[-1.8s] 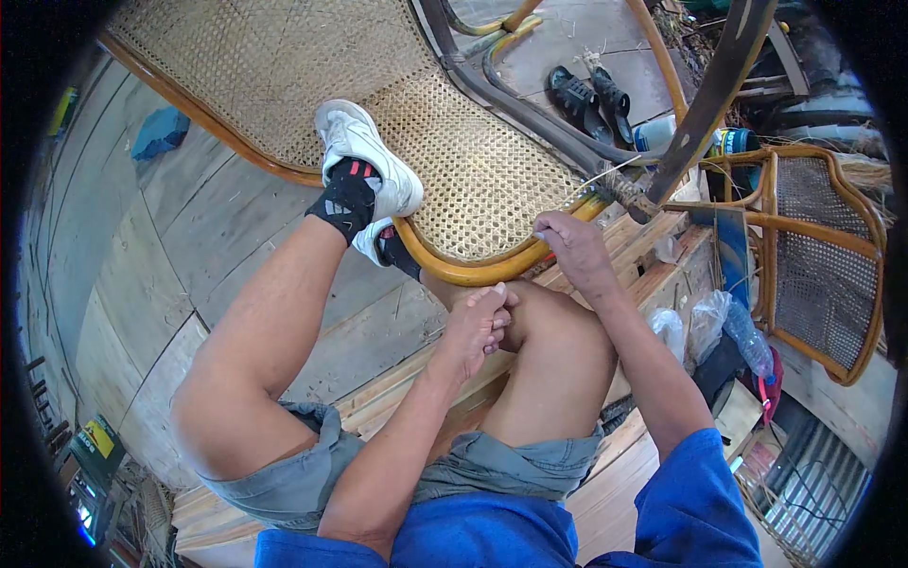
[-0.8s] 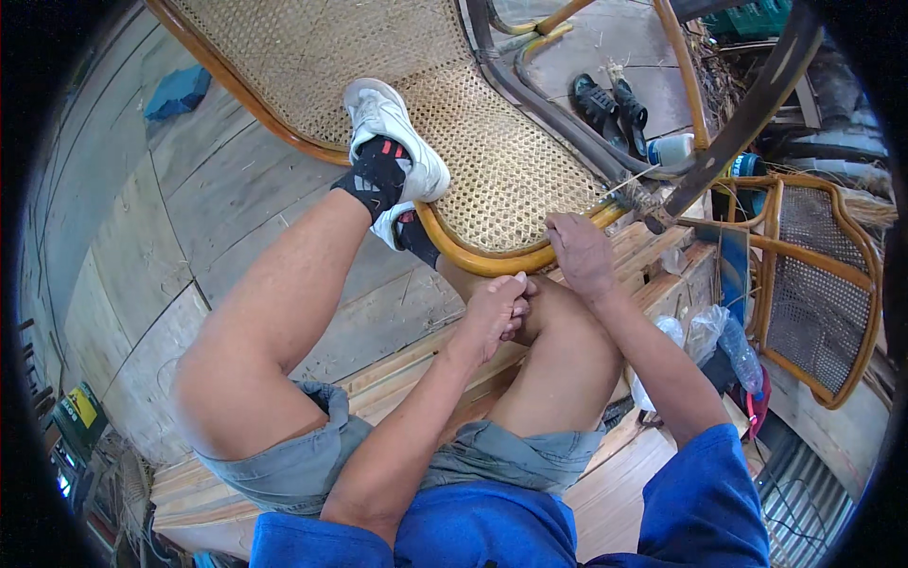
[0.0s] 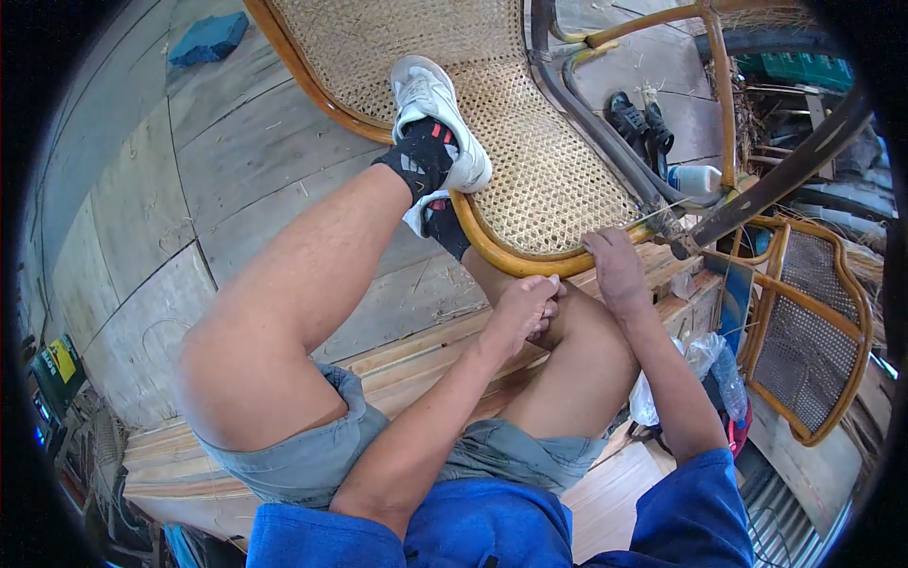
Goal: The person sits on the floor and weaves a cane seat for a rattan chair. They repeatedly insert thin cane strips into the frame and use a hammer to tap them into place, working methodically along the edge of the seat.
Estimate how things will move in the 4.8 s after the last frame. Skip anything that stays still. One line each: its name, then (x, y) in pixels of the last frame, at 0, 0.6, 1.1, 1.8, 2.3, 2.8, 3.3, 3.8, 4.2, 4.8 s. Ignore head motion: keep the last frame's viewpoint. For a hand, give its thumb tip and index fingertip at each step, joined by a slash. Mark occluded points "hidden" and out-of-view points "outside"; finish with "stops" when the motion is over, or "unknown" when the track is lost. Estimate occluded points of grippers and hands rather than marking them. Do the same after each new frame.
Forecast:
small hammer with dark handle: hidden hidden hidden (657, 412) (627, 305) (627, 297) (623, 297) hidden hidden hidden
short cane peg: hidden hidden hidden hidden hidden hidden hidden (570, 263) (601, 294) (608, 275)
left hand: (555, 276)/(562, 294) (550, 277)/(557, 295) (551, 279)/(555, 296) (588, 246)/(582, 238) (600, 242)/(594, 241) (601, 243)/(593, 240) (602, 234)/(595, 232) (523, 187)/(596, 220) (557, 217)/(624, 251) (604, 267)/(606, 285)
right hand: (599, 254)/(587, 239) (589, 250)/(585, 245) (589, 444)/(588, 445) (642, 432)/(639, 426) (638, 334)/(642, 334) (634, 325)/(640, 326) (634, 329)/(638, 335) (594, 458)/(591, 455) (623, 302)/(630, 286) (619, 271)/(616, 264)

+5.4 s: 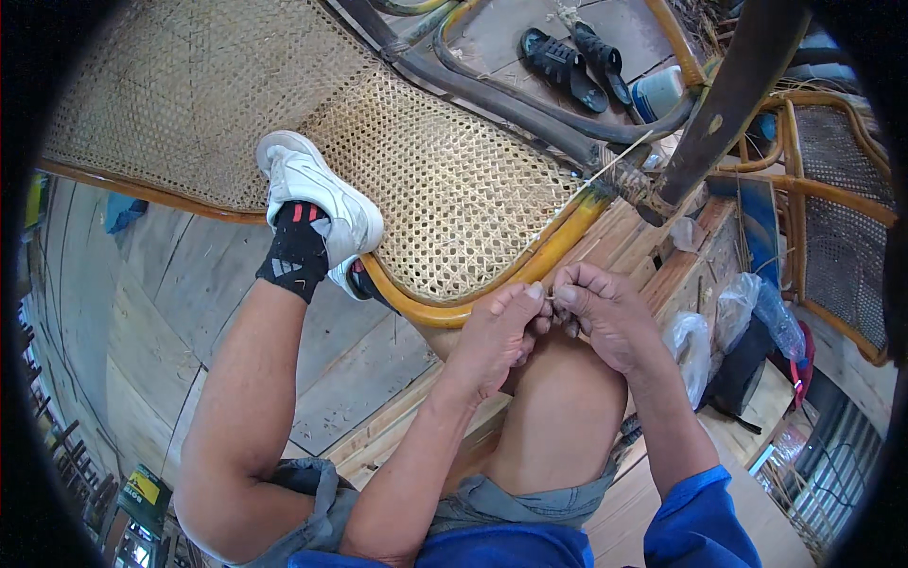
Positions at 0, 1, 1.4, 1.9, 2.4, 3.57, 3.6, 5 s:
short cane peg: (549, 298) (527, 241) (523, 245) hidden hidden hidden hidden hidden
left hand: (535, 286)/(545, 312) (531, 227)/(524, 226) (529, 225)/(523, 225) (539, 222)/(530, 217) (549, 212)/(557, 207) (469, 234)/(457, 247) (467, 237)/(456, 249) (508, 250)/(475, 245)
right hand: (558, 287)/(554, 293) (542, 248)/(534, 240) (536, 251)/(526, 245) (532, 253)/(525, 241) (541, 263)/(527, 247) (544, 268)/(529, 252) (544, 268)/(530, 253) (658, 421)/(664, 384)

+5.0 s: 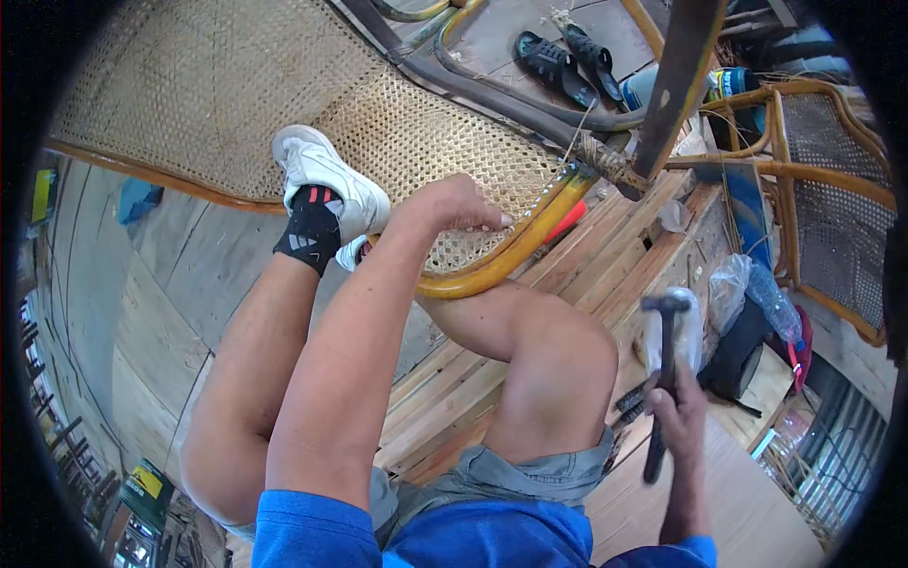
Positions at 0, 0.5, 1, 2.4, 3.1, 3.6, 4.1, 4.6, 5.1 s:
small hammer with dark handle: (664, 383) (576, 254) (570, 266) (584, 252) (605, 435) (597, 439) (590, 423) (587, 419) (579, 428)
long thin cane strip: (577, 133) (577, 133) (577, 133) (577, 133) (577, 133) (539, 128) (536, 135) (583, 143) (583, 143)
left hand: (505, 229)/(475, 226) (503, 228)/(473, 232) (499, 221)/(475, 230) (476, 201)/(473, 220) (510, 222)/(496, 204) (523, 187)/(516, 201) (507, 183)/(500, 205) (464, 210)/(450, 196) (482, 236)/(489, 228)
right hand: (653, 391)/(658, 355) (596, 291)/(614, 286) (592, 287)/(615, 285) (605, 277)/(623, 275) (593, 448)/(594, 450) (587, 458)/(589, 453) (577, 460)/(576, 455) (581, 453)/(569, 447) (578, 454)/(569, 450)

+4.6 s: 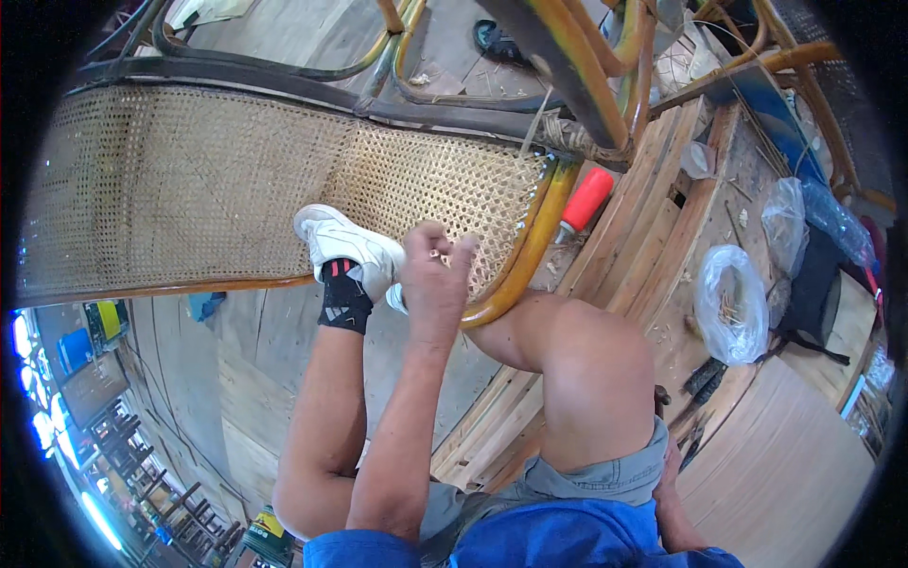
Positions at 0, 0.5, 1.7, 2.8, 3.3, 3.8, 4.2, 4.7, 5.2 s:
knife with black handle: (704, 383) (704, 383) (713, 376) (653, 325) (567, 240) (557, 232) (560, 227) (709, 389) (705, 387)
left hand: (462, 240)/(445, 232) (491, 257)/(496, 247) (481, 259)/(488, 251) (598, 277)/(604, 269) (547, 234)/(574, 247) (546, 227)/(572, 244) (540, 232)/(564, 240) (522, 259)/(512, 248) (446, 368)/(457, 373)
right hand: (659, 440)/(650, 433) (656, 441)/(649, 437) (701, 375)/(719, 365) (668, 306)/(646, 303) (572, 235)/(596, 236) (561, 231)/(583, 222) (560, 228)/(576, 212) (719, 398)/(711, 407) (721, 418)/(722, 411)

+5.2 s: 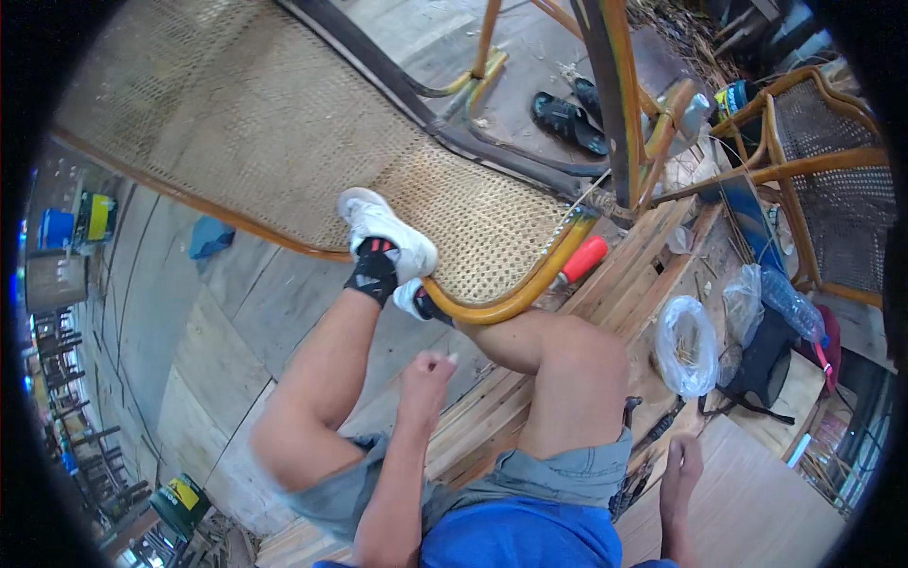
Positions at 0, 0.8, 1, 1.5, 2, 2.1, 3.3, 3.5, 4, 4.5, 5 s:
left hand: (447, 357)/(450, 368) (492, 382)/(498, 385) (499, 382)/(505, 383) (499, 386)/(504, 386) (488, 360)/(496, 369) (478, 359)/(488, 372) (448, 385)/(448, 385) (448, 387)/(450, 389) (450, 387)/(450, 389) (457, 383)/(458, 386) (455, 386)/(451, 396)
right hand: (674, 447)/(675, 442) (537, 244)/(543, 239) (540, 247)/(544, 240) (543, 244)/(544, 242) (656, 285)/(653, 272) (676, 338)/(675, 326) (638, 468)/(646, 461) (587, 498)/(591, 496) (546, 531)/(549, 523) (595, 513)/(593, 519) (726, 328)/(727, 322)

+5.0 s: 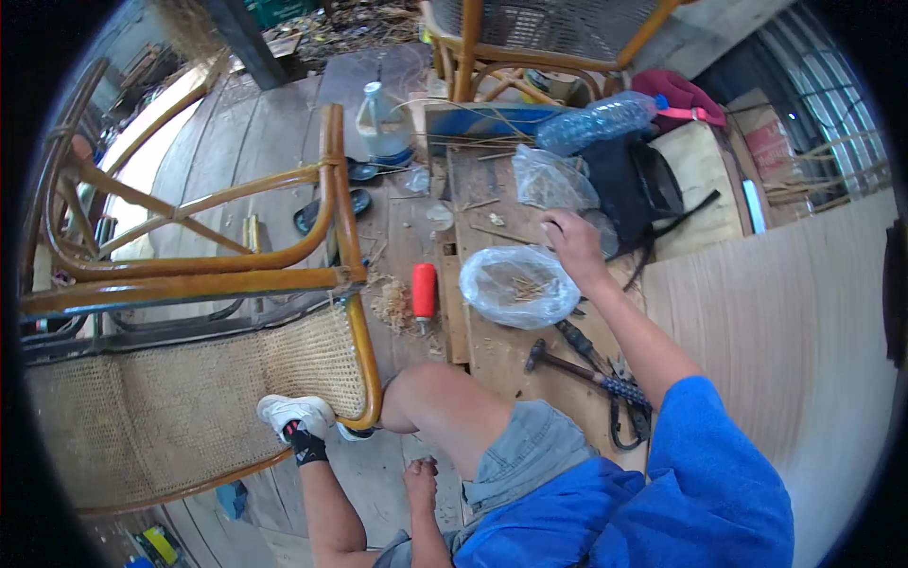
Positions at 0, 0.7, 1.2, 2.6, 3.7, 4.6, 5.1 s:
thin metal awl: (514, 239) (517, 231) (332, 342) (350, 340) hidden (338, 345) (333, 369)
left hand: (426, 458)/(433, 465) (364, 345)/(356, 344) (352, 344)/(359, 353) (368, 351)/(361, 363) (371, 351)/(367, 362) (371, 351)/(365, 367) (376, 343)/(374, 333)
right hand: (546, 226)/(545, 219) (492, 176)/(479, 172) (284, 284)/(297, 310) (308, 278)/(323, 310) (212, 347)/(240, 358) (288, 296)/(305, 314) (282, 364)/(300, 364)

